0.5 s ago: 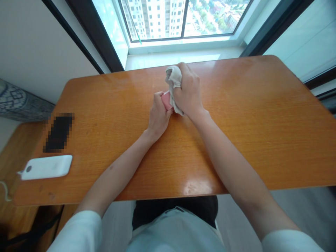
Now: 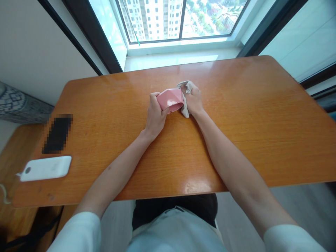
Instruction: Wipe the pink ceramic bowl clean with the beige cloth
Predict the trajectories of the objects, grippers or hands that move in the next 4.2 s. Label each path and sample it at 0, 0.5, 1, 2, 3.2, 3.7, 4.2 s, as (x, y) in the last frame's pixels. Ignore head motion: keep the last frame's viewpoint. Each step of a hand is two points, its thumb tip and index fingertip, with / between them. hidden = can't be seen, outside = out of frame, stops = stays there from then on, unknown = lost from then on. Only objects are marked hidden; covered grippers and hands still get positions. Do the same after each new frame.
beige cloth: (185, 96) (187, 81) (173, 85) (174, 88) (185, 95) (150, 93) (171, 87)
left hand: (170, 104)/(161, 97) (175, 107)/(168, 98) (177, 109)/(167, 92) (171, 103)/(158, 85) (163, 105)/(162, 97) (170, 101)/(167, 100) (168, 103)/(165, 95)
right hand: (181, 83)/(180, 90) (184, 67)/(183, 79) (169, 89)/(169, 87) (166, 73)/(167, 82) (180, 82)/(178, 89) (155, 95)/(144, 89) (167, 77)/(165, 79)

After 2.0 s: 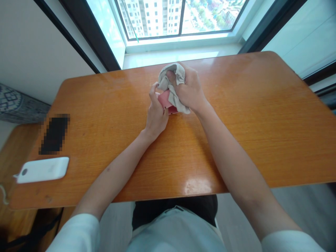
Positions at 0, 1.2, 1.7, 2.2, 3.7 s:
beige cloth: (174, 86) (185, 93) (148, 91) (171, 85) (152, 91)
left hand: (171, 102)/(157, 83) (162, 104)/(161, 95) (170, 99)/(166, 99) (167, 102)/(164, 93) (173, 101)/(167, 94)
right hand: (165, 70)/(166, 80) (179, 80)/(178, 87) (153, 94)/(142, 87) (166, 74)/(164, 77) (153, 92)/(147, 85)

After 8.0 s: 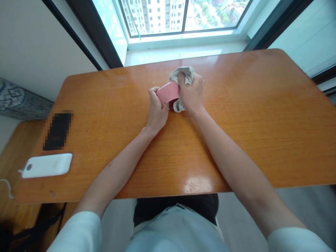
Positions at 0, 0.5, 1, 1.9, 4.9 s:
pink ceramic bowl: (169, 94) (172, 93) (162, 103) (174, 94) hidden
beige cloth: (182, 80) (187, 79) (158, 88) (189, 84) (151, 76)
right hand: (179, 68)/(174, 78) (186, 68)/(181, 76) (162, 91)/(159, 87) (185, 71)/(184, 84) (157, 84)/(145, 68)

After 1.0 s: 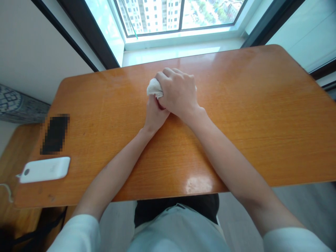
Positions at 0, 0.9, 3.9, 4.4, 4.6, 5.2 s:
pink ceramic bowl: (160, 104) (172, 94) hidden (157, 96) (161, 92) (140, 80)
beige cloth: (155, 88) (187, 83) (146, 76) (158, 81) (167, 79) (160, 105)
right hand: (159, 92)/(156, 87) (181, 70)/(181, 83) (153, 84)/(140, 69) (158, 80)/(152, 74) (164, 85)/(156, 71) (145, 94)/(147, 98)

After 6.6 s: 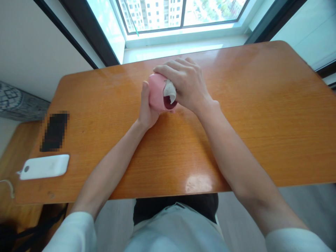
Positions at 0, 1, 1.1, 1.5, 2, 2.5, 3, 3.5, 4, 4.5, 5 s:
pink ceramic bowl: (161, 92) (163, 93) (164, 93) (160, 95) (165, 85) (162, 91) (158, 90) (167, 98) (162, 92) (176, 99) (167, 93)
beige cloth: (170, 90) (180, 82) (182, 85) (171, 93) (179, 82) (178, 84) (174, 87) (180, 88) (173, 89) (187, 85) (178, 89)
left hand: (146, 79)/(171, 86) (159, 91)/(159, 72) (162, 94)/(160, 71) (145, 82)/(166, 80) (148, 89)/(169, 73) (157, 91)/(156, 71) (155, 95)/(149, 70) (173, 120)/(152, 78) (145, 76)/(173, 78) (186, 120)/(174, 81) (156, 72)/(174, 76)
right hand: (162, 83)/(153, 78) (160, 84)/(158, 76) (158, 83)/(158, 82) (161, 82)/(153, 79) (162, 75)/(160, 73) (160, 86)/(156, 76) (155, 85)/(154, 70) (156, 92)/(160, 91) (164, 82)/(163, 81) (160, 88)/(169, 92) (165, 77)/(158, 78)

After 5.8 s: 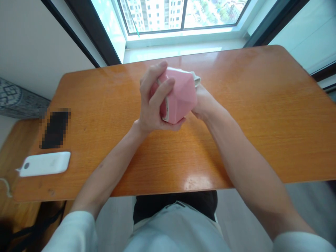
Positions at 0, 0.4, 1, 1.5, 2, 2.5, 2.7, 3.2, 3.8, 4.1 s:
pink ceramic bowl: (178, 94) (191, 121) (181, 112) (181, 106) stops
beige cloth: (196, 80) (208, 127) (194, 102) (218, 120) (176, 155) (177, 146) (183, 142) (175, 156) (182, 154) (184, 151)
left hand: (184, 123)/(171, 79) (186, 122)/(183, 107) (187, 129)/(179, 95) (186, 124)/(174, 90) (170, 152)/(160, 129) (172, 174)/(182, 151) (170, 163)/(169, 142) (156, 193)/(160, 182) (162, 163)/(151, 136) (168, 143)/(168, 129)
right hand: (158, 85)/(167, 91) (181, 126)/(190, 124) (192, 107)/(195, 114) (205, 106)/(203, 116) (183, 157)/(179, 142) (210, 170)/(212, 150) (187, 166)/(176, 148) (188, 196)/(172, 185) (193, 161)/(189, 159) (200, 146)/(205, 131)

